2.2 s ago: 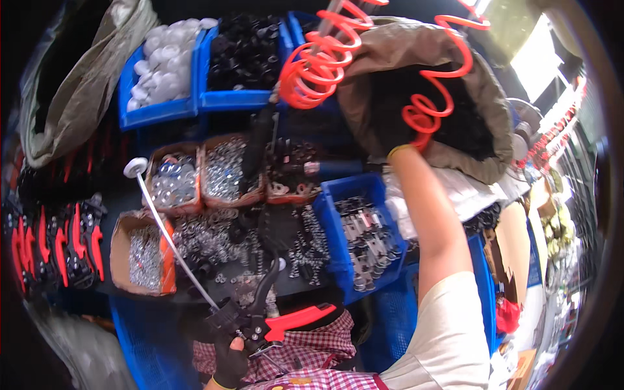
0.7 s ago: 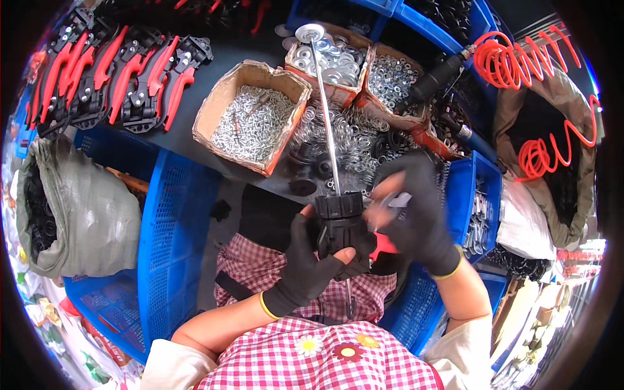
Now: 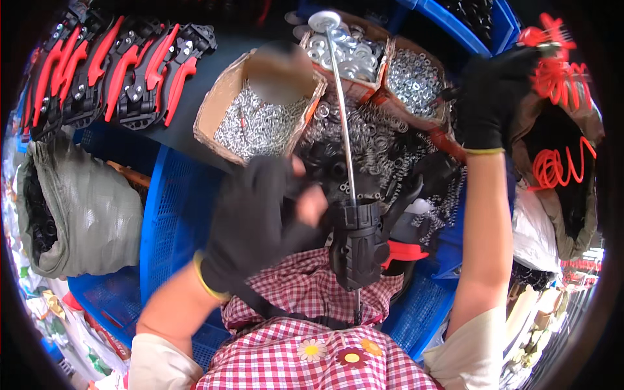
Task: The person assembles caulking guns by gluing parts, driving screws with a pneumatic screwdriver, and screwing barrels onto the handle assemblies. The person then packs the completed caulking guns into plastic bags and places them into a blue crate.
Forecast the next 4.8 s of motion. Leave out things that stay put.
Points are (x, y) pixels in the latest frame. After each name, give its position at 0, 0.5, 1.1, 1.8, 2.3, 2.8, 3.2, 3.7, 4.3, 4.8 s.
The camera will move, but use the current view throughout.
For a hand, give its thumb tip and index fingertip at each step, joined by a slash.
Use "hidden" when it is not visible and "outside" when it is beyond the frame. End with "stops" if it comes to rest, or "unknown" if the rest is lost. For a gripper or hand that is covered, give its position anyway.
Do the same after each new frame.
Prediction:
black pneumatic screwdriver: (478, 83) (501, 281) (466, 338) (467, 334) (446, 309) (478, 302) (487, 291) (484, 313) (491, 269) (479, 249)
left hand: (307, 189)/(294, 161) (273, 126)/(261, 128) (332, 243)/(344, 236) (326, 260)/(328, 223) (367, 258)/(352, 227) (271, 135)/(257, 126) (269, 113)/(257, 116) (354, 261)/(359, 247) (275, 121)/(271, 111) (265, 126)/(260, 122)
right hand: (480, 56)/(494, 62) (494, 291)/(561, 231) (459, 360)/(531, 304) (458, 350)/(531, 277) (408, 298)/(459, 203) (455, 315)/(506, 261) (473, 300)/(527, 236) (478, 335)/(530, 260) (482, 252)/(517, 207) (444, 230)/(493, 195)

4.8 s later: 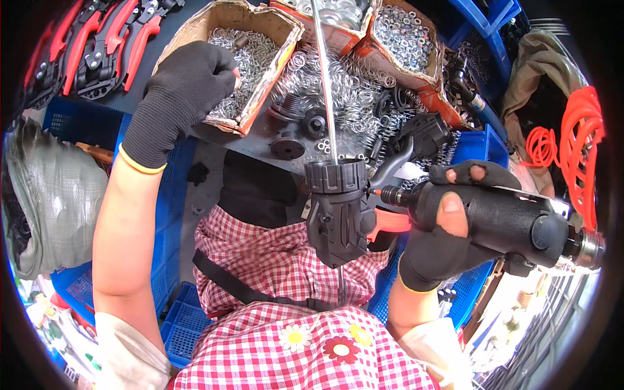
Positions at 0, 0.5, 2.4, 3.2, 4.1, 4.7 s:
caulking gun handle assembly with plunger rod: (338, 213) (338, 213) (319, 234) (230, 315) (246, 368) outside
black pneumatic screwdriver: (487, 219) (495, 303) (453, 18) hidden hidden (441, 22)
left hand: (232, 81)/(228, 77) (327, 217)/(341, 195) (325, 296)/(313, 244) (193, 335)/(188, 340) (171, 384)/(160, 367) outside
right hand: (448, 195)/(501, 158) (488, 339)/(548, 250) (466, 18)/(485, 15) (254, 372)/(205, 295) (268, 380)/(227, 386) (288, 387)/outside

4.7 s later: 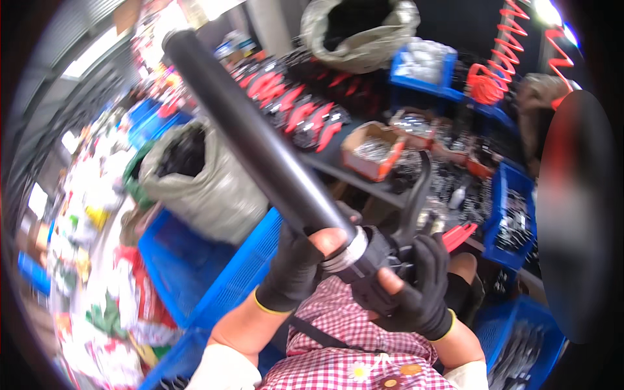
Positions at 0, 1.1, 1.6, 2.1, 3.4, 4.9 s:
caulking gun handle assembly with plunger rod: (382, 265) (451, 102) (484, 150) (464, 128) (493, 99) (518, 264)
black barrel tube: (263, 151) (468, 212) (464, 265) (439, 253) (498, 237) (437, 278)
black barrel end cap: hidden hidden hidden hidden (494, 315) (395, 301)
left hand: (339, 235)/(334, 199) (486, 197)/(461, 142) (478, 165)/(487, 162) (467, 146)/(459, 136) (485, 124)/(483, 126) (475, 296)/(505, 240)
right hand: (372, 302)/(379, 271) (439, 258)/(463, 225) (458, 279)/(459, 271) (446, 295)/(450, 293) (504, 310)/(498, 296) (552, 263)/(557, 260)

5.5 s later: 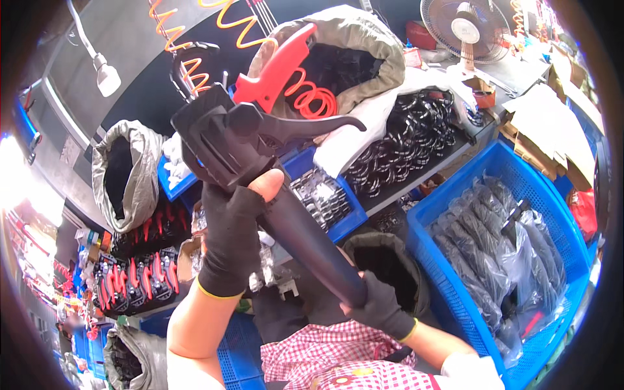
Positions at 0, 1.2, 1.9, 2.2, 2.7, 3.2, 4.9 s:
caulking gun handle assembly with plunger rod: (226, 136) (399, 246) (348, 289) (343, 219) (402, 130) (344, 170) hidden
black barrel tube: (310, 246) (424, 295) (414, 273) (408, 262) (397, 240) (343, 298) hidden
black barrel end cap: (359, 295) hidden hidden hidden (395, 305) (362, 352) hidden
clear plastic bag: hidden (354, 132) (365, 109) (376, 96) (402, 127) (358, 173) hidden
left hand: (275, 178)/(265, 158) (320, 166)/(311, 164) (352, 105)/(347, 95) (352, 77)/(346, 88) (368, 236)/(384, 209) (352, 305)/(362, 283) (284, 316)/(282, 310)
right hand: (345, 307)/(356, 273) (404, 296)/(417, 255) (376, 311)/(374, 272) (372, 282)/(370, 224) (381, 208)/(397, 171) (411, 292)/(397, 258) (449, 201)/(452, 198)

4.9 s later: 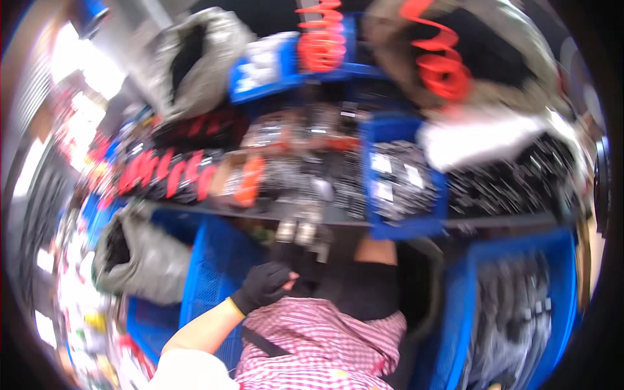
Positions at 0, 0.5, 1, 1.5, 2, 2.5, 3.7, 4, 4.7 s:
black gun handle with red lever: hidden hidden (208, 138) (191, 195) (210, 212) (253, 227) (270, 228) (259, 222) (254, 210)
left hand: (291, 284)/(292, 277) (206, 165)/(201, 160) (208, 139)/(207, 139) (159, 186)/(175, 186) (202, 220)/(213, 205) (242, 218)/(259, 221) (264, 225)/(277, 222) (254, 217)/(267, 213) (256, 220)/(258, 204)
right hand: (505, 248)/(510, 247) (519, 263)/(527, 255) (506, 272)/(518, 255) (217, 215)/(224, 191) (288, 203)/(290, 198) (297, 190)/(295, 188) (268, 188)/(260, 182) (266, 184)/(265, 180) (356, 143)/(355, 134)

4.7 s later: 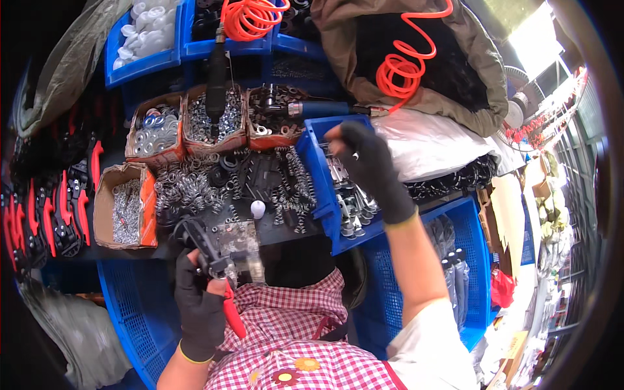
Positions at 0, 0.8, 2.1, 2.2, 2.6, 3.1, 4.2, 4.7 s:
black gun handle with red lever: (210, 261) (325, 245) (330, 301) (308, 315) (382, 255) (305, 166) (147, 122) (131, 139)
metal release plate: hidden (375, 198) (331, 307) (310, 324) (386, 262) (309, 147) hidden hidden
steel plunger rod: hidden hidden (497, 182) (500, 200) (499, 215) (377, 246) (218, 244) (227, 328)
left hand: (225, 277)/(207, 248) (327, 246)/(325, 233) (339, 325)/(319, 280) (331, 342)/(306, 294) (397, 283)/(380, 236) (309, 173)/(304, 158) (159, 166)/(144, 112) (182, 214)/(112, 105)
right hand: (334, 157)/(331, 145) (376, 221)/(371, 201) (498, 203)/(505, 205) (510, 219)/(516, 216) (507, 264)/(512, 252) (426, 331)/(428, 317) (259, 113)/(262, 110) (174, 143)/(151, 102)

